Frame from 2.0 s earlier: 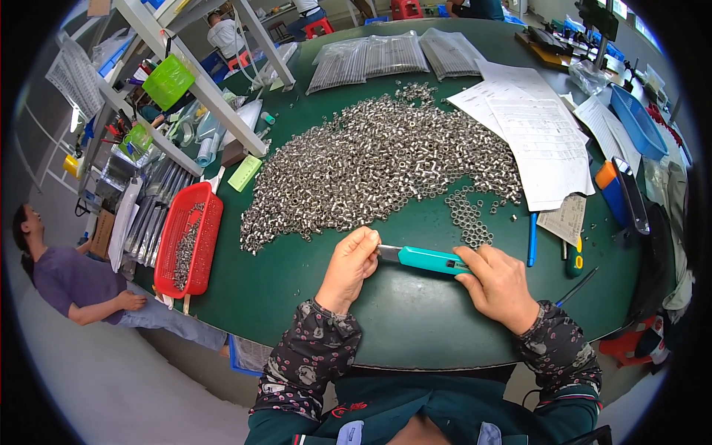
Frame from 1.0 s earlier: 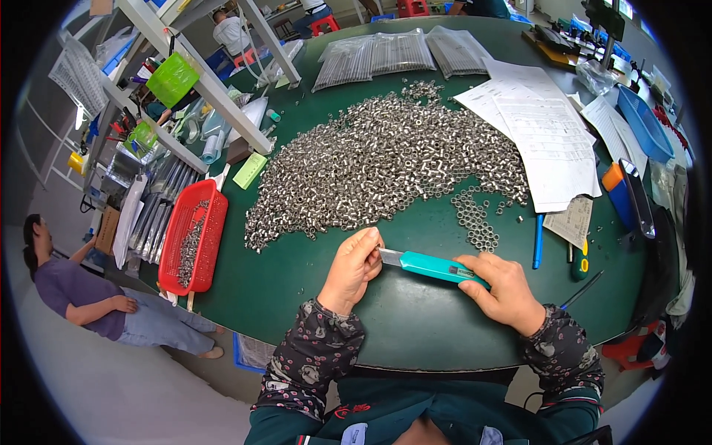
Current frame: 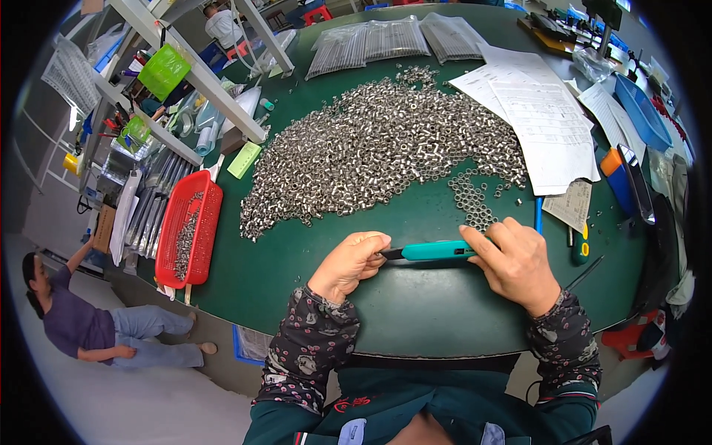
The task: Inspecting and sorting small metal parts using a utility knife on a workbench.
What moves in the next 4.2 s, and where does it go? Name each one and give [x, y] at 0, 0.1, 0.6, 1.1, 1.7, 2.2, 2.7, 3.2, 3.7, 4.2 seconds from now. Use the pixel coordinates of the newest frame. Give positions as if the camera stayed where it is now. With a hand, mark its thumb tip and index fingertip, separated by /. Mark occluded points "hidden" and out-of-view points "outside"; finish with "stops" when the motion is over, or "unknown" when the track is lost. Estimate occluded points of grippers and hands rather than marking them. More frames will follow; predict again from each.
teal utility knife: [436, 250] [437, 250] [445, 241] [435, 247] [434, 244] [444, 235] [444, 236] [435, 246] [432, 249] [440, 238]
small metal ring: hidden hidden hidden [377, 224] [378, 226] [365, 210] [368, 211] [378, 215] [380, 220] [375, 211]
left hand: [387, 237]/[374, 251] [389, 238]/[377, 255] [383, 222]/[379, 244] [367, 218]/[374, 214] [371, 222]/[379, 219] [355, 209]/[366, 209] [358, 210]/[369, 206] [370, 216]/[374, 210] [374, 220]/[377, 214] [366, 214]/[371, 213]
right hand: [478, 259]/[471, 231] [482, 256]/[471, 229] [490, 250]/[479, 226] [465, 267]/[460, 244] [465, 262]/[462, 239] [477, 253]/[474, 226] [474, 256]/[474, 231] [463, 265]/[462, 244] [462, 267]/[453, 259] [467, 261]/[470, 238]

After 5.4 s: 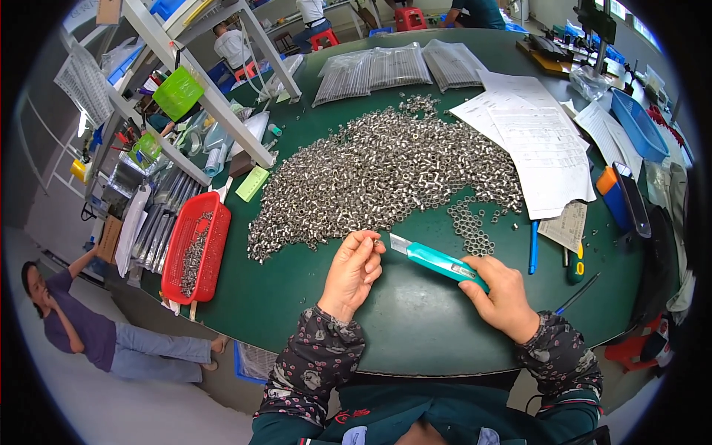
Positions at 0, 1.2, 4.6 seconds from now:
left hand: [366, 239]/[374, 236] [379, 247]/[383, 241] [360, 236]/[372, 234]

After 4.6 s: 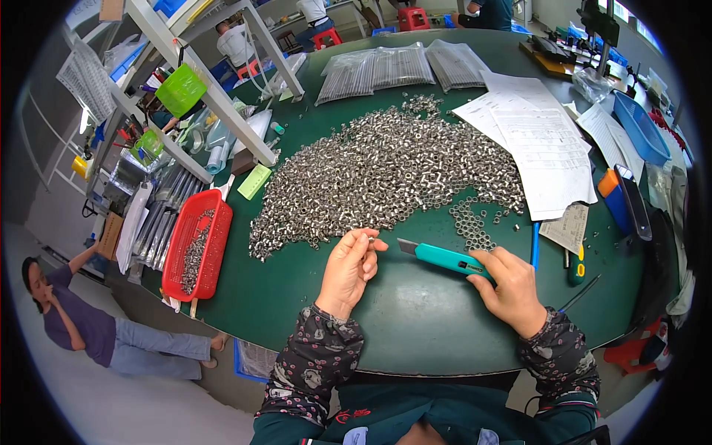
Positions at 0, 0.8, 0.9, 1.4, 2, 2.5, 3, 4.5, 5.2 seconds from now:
teal utility knife: hidden [420, 322] [424, 333] [518, 216] [471, 238] [436, 271] [435, 272] hidden [434, 272]
small metal ring: [370, 239] [412, 268] [405, 259] hidden hidden hidden hidden hidden hidden
small metal ring: hidden hidden hidden hidden [437, 246] [381, 245] [383, 252] [383, 258] [381, 260]
left hand: [362, 235]/[374, 233] [403, 257]/[415, 262] [397, 249]/[408, 254] [459, 257]/[459, 247] [432, 248]/[428, 242] [371, 246]/[377, 240] [376, 249]/[382, 248] [378, 247]/[383, 255] [375, 246]/[381, 260]

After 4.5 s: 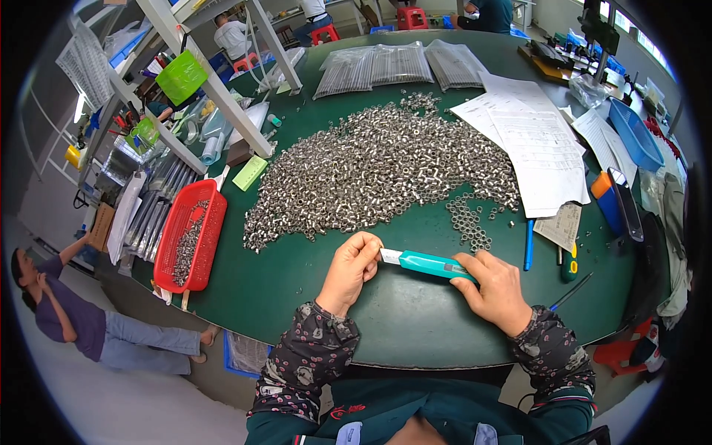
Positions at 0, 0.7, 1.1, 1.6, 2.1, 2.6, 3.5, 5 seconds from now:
small metal ring: [379, 250] [378, 252] [377, 250] [379, 255] hidden hidden [378, 246] [372, 236]
left hand: [375, 240]/[379, 248] [372, 238]/[377, 253] [370, 236]/[376, 252] [373, 238]/[375, 260] [376, 244]/[371, 266] [381, 252]/[375, 270] [372, 245]/[374, 239] [366, 235]/[371, 231]

